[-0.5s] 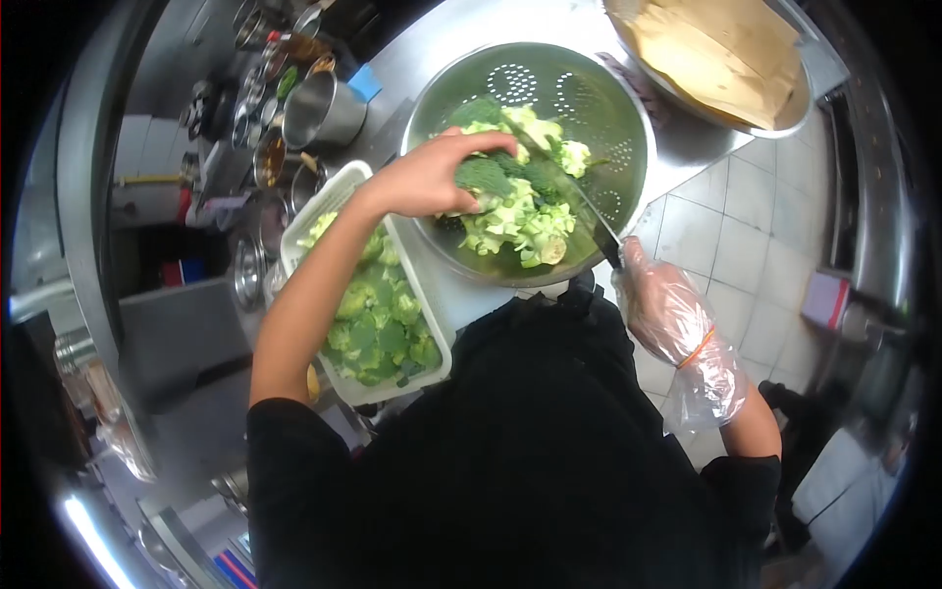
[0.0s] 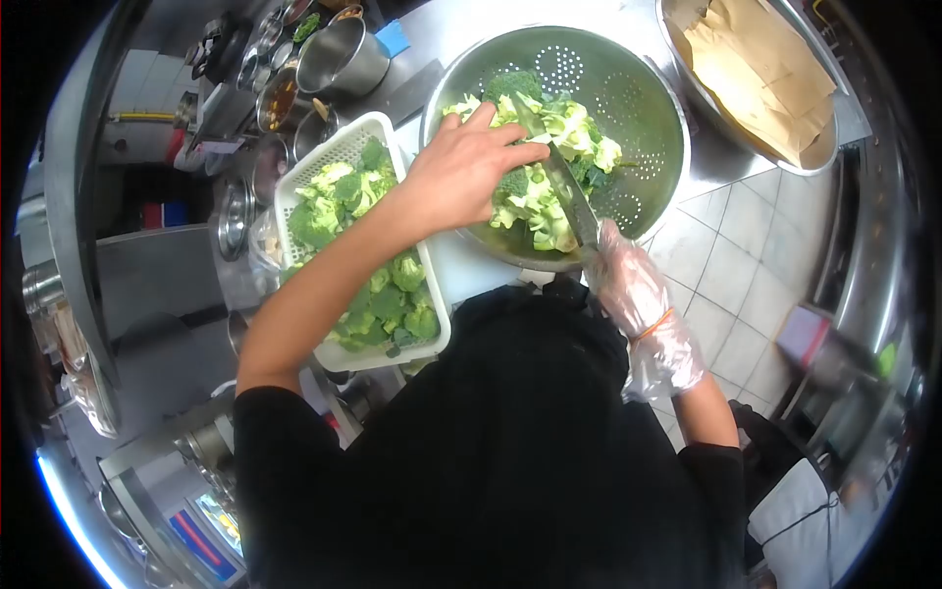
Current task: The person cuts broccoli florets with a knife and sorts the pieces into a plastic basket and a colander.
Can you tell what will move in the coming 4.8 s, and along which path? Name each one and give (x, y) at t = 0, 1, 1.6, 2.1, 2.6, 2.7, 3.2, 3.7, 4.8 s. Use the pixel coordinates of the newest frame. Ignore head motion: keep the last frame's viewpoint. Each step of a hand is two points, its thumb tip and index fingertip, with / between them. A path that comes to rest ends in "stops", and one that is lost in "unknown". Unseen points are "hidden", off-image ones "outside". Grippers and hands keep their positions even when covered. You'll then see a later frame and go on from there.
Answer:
large kitchen knife: (571, 199) (376, 229) (320, 280) (340, 271) (339, 302) (338, 303) (283, 271) (333, 272) (325, 307)
large broccoli floret: (508, 180) (256, 260) (283, 269) (269, 293) (260, 303) (265, 307) (291, 309) (274, 294) (267, 279)
left hand: (475, 177)/(535, 154) (232, 254)/(247, 232) (268, 287)/(283, 265) (255, 307)/(262, 274) (272, 303)/(246, 296) (272, 308)/(250, 299) (295, 311)/(281, 302) (270, 303)/(270, 289) (274, 296)/(252, 281)
right hand: (600, 254)/(600, 233) (403, 306)/(413, 292) (349, 342)/(352, 318) (374, 334)/(377, 321) (383, 337)/(370, 325) (386, 338)/(362, 319) (363, 305)/(356, 286) (375, 323)/(378, 315) (355, 337)/(353, 306)

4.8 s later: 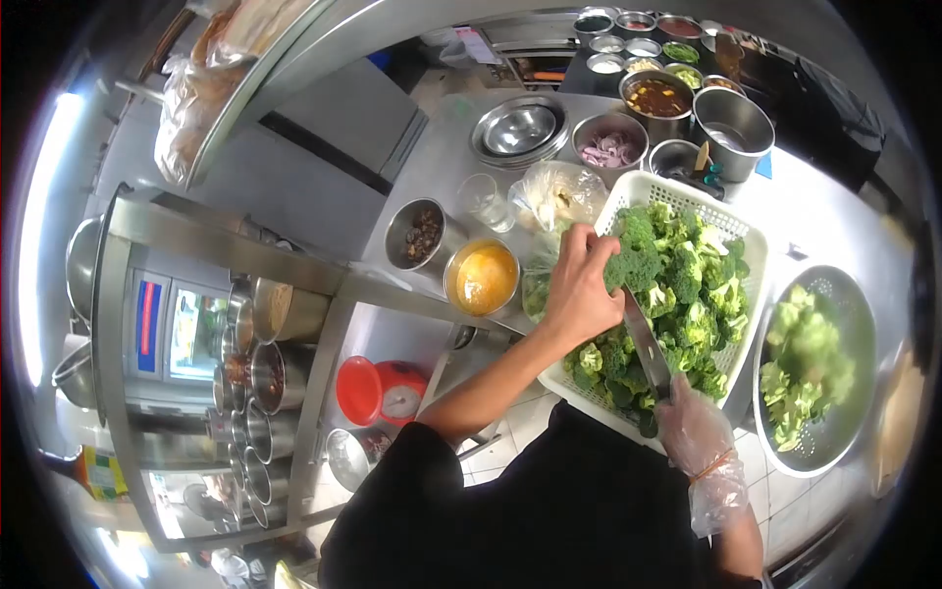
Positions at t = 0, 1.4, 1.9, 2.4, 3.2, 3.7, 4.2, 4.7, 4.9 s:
large kitchen knife: (648, 350) (691, 348) (672, 368) (668, 386) (696, 330) (816, 404) (852, 388) (813, 432) (810, 421)
large broccoli floret: (630, 269) (631, 311) (615, 293) (634, 293) (633, 242) (815, 380) (824, 438) (685, 212) (652, 194)
left hand: (610, 287)/(614, 252) (611, 314)/(623, 283) (616, 301)/(611, 263) (619, 302)/(640, 290) (624, 243)/(627, 217) (817, 392)/(812, 369) (819, 446)/(832, 422) (679, 213)/(677, 186) (649, 192)/(645, 174)
right hand: (665, 409)/(679, 378) (692, 418)/(696, 408) (694, 453)/(707, 425) (687, 459)/(698, 426) (687, 409)/(689, 395) (764, 472)/(796, 457) (801, 443)/(824, 429) (783, 463)/(799, 446) (775, 465)/(789, 443)

